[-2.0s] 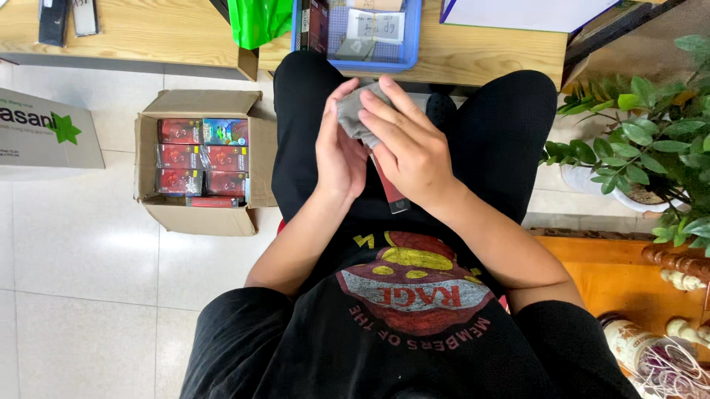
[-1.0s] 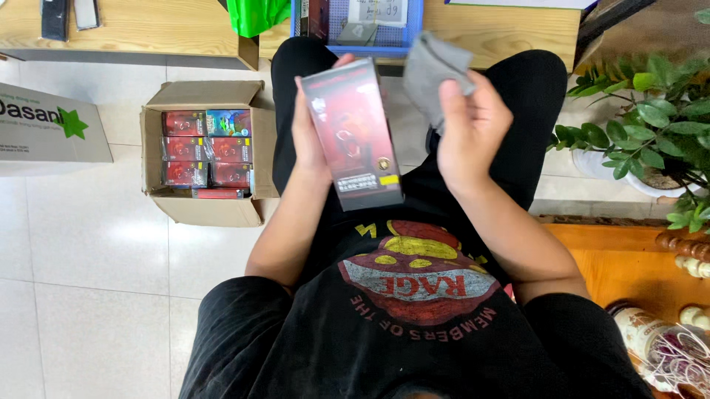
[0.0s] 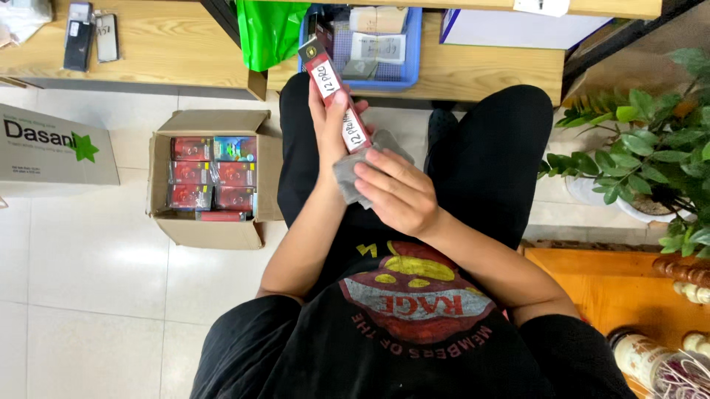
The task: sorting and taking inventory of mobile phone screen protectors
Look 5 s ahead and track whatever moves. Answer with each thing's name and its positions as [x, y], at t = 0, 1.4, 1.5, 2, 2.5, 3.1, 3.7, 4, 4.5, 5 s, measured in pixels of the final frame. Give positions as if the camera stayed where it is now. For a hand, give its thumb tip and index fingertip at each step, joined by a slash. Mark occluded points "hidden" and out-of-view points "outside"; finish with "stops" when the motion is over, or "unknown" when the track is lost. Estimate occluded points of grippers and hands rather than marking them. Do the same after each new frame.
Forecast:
red screen protector box: [336, 100] [305, 85] [315, 82] [358, 104] [377, 116] [317, 107] [312, 109] [303, 122] stops
grey cleaning cloth: [364, 170] [399, 182] [423, 150] [460, 41] outside hidden hidden hidden hidden hidden
small spiral notebook: [540, 7] [540, 7] [540, 7] [540, 7] [540, 7] [504, 34] [457, 68] [402, 137] [394, 146] [398, 161]
clear ballpoint pen: [540, 4] [540, 4] [540, 4] [540, 4] [540, 4] [512, 28] [473, 60] [413, 126] [385, 172] [428, 160]
left hand: [343, 99]/[318, 78] [265, 76]/[312, 42] [278, 79]/[320, 51] [338, 95]/[359, 91] [370, 116]/[366, 91] [346, 115]/[278, 74] [313, 113]/[272, 86] [339, 142]/[324, 111] [341, 148]/[398, 128] [346, 157]/[399, 139]
right hand: [369, 189]/[351, 184] [410, 159]/[407, 158] [440, 129]/[431, 124] [463, 34]/[468, 28] outside [539, 18]/[544, 5] [477, 97]/[481, 79] [428, 157]/[426, 148] [403, 202]/[395, 199] [403, 216]/[425, 182]

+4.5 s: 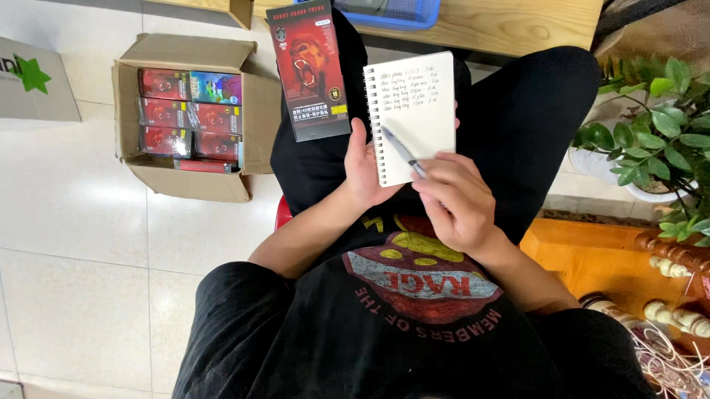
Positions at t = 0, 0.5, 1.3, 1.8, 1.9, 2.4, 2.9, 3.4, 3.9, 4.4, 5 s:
small spiral notebook: [413, 117] [414, 134] [414, 148] [419, 154] stops
clear ballpoint pen: [404, 152] [459, 145] [444, 184] [441, 192] [442, 194] stops
left hand: [352, 117]/[423, 98] [356, 127]/[421, 110] [363, 132]/[424, 124] [365, 138]/[419, 141] [365, 138]/[421, 144] [366, 137]/[420, 147] [365, 136]/[421, 148] [362, 136]/[419, 150] [364, 140]/[421, 143] [368, 139]/[421, 145] [368, 134]/[423, 146]
right hand: [421, 189]/[413, 184] [421, 207]/[452, 171] [407, 168]/[404, 163] [402, 162]/[410, 169] [403, 163]/[411, 170] [405, 162]/[415, 172] [405, 161]/[417, 174] [404, 162]/[413, 174] [410, 162]/[416, 173] [408, 160]/[416, 172] [406, 159]/[423, 178]

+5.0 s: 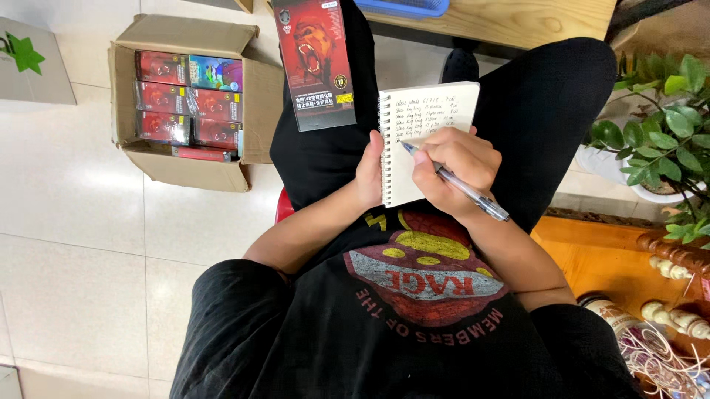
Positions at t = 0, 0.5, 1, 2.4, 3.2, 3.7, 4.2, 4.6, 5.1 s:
left hand: [372, 119]/[430, 133] [372, 123]/[428, 127] [371, 125]/[428, 127] [367, 116]/[425, 117] [362, 116]/[419, 127] [362, 118]/[420, 127] [367, 118]/[423, 125] [365, 121]/[420, 125] [371, 121]/[424, 115]
right hand: [412, 146]/[429, 166] [419, 144]/[434, 165] [414, 143]/[430, 163] [414, 134]/[425, 147] [410, 137]/[418, 148] [412, 139]/[422, 153] [413, 139]/[427, 157] [414, 138]/[429, 159] [423, 137]/[435, 155]

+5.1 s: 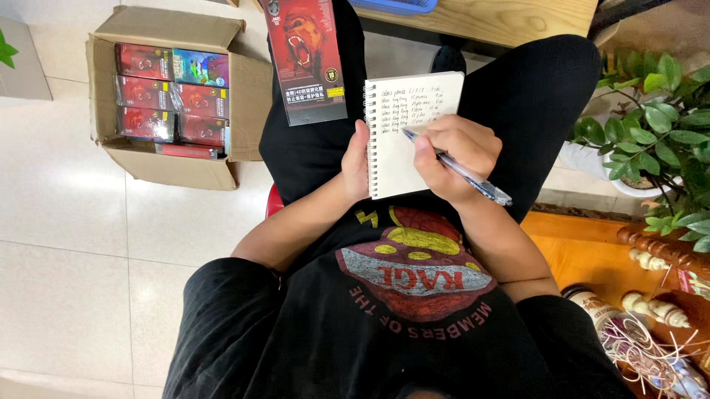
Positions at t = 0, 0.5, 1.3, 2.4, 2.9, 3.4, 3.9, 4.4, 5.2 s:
left hand: [363, 116]/[417, 110] [363, 115]/[417, 110] [361, 113]/[414, 109] [358, 108]/[411, 102] [357, 108]/[411, 96] [360, 110]/[413, 101] [357, 108]/[413, 100] [356, 114]/[408, 109] [362, 117]/[407, 117]
right hand: [417, 132]/[428, 150] [415, 130]/[424, 150] [417, 128]/[433, 151] [423, 126]/[435, 145] [419, 123]/[430, 143] [422, 122]/[433, 140] stops

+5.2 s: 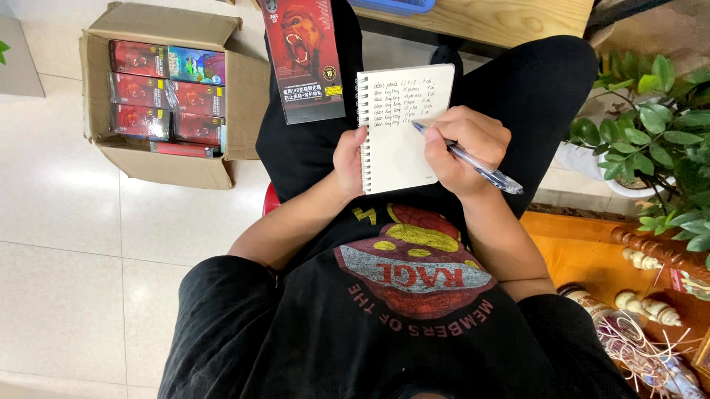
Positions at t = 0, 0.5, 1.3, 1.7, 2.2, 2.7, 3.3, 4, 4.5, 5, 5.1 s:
clear ballpoint pen: [467, 157] [469, 156] [481, 153] [474, 156] [472, 156] [475, 154] [473, 155] [481, 153] [480, 153] [500, 142] [496, 143]
left hand: [360, 114]/[405, 114] [365, 123]/[407, 123] [366, 111]/[407, 112] [360, 112]/[405, 104] [359, 112]/[406, 104] [358, 112]/[408, 102] [358, 112]/[407, 104] [360, 109]/[412, 100] [359, 112]/[408, 100] [359, 123]/[417, 99] [363, 123]/[414, 102]
right hand: [425, 122]/[435, 140] [425, 117]/[437, 141] [434, 121]/[450, 140] [431, 121]/[443, 140] [432, 119]/[442, 140] [434, 116]/[444, 138] [436, 113]/[447, 141] [440, 114]/[453, 141] [439, 114]/[449, 139] [462, 116]/[453, 124] [450, 124]/[451, 124]

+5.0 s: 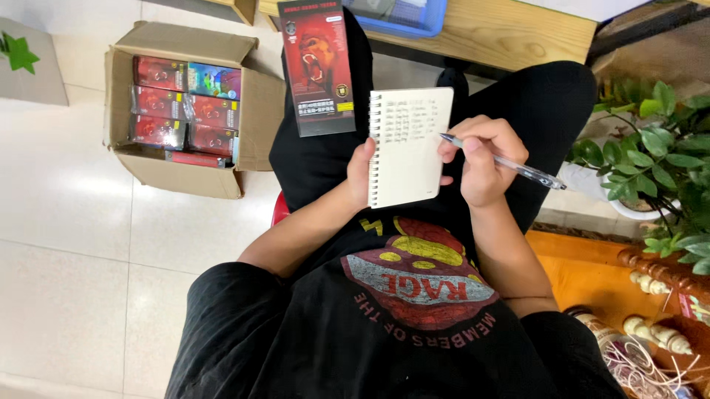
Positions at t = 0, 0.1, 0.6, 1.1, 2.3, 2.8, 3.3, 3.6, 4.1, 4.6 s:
small spiral notebook: [409, 147] [411, 146] [407, 145] [404, 143] [390, 129] [378, 98] [387, 103] [390, 113] [411, 128] [404, 128]
clear ballpoint pen: [503, 161] [499, 162] [495, 168] [486, 169] [422, 223] [409, 208] [485, 191] [460, 167] [459, 173] [491, 152]
left hand: [369, 139]/[424, 118] [373, 140]/[422, 122] [369, 130]/[420, 112] [369, 130]/[413, 105] [356, 125]/[409, 95] [331, 102]/[410, 61] [328, 109]/[409, 51] [349, 111]/[418, 71] [379, 129]/[437, 101] [368, 131]/[438, 89]
right hand: [466, 136]/[458, 143] [455, 143]/[457, 143] [452, 134]/[461, 154] [445, 132]/[453, 155] [387, 232]/[371, 201] [377, 194]/[377, 180] [483, 189]/[444, 142] [418, 142]/[424, 131] [420, 149]/[428, 143] [441, 122]/[452, 126]

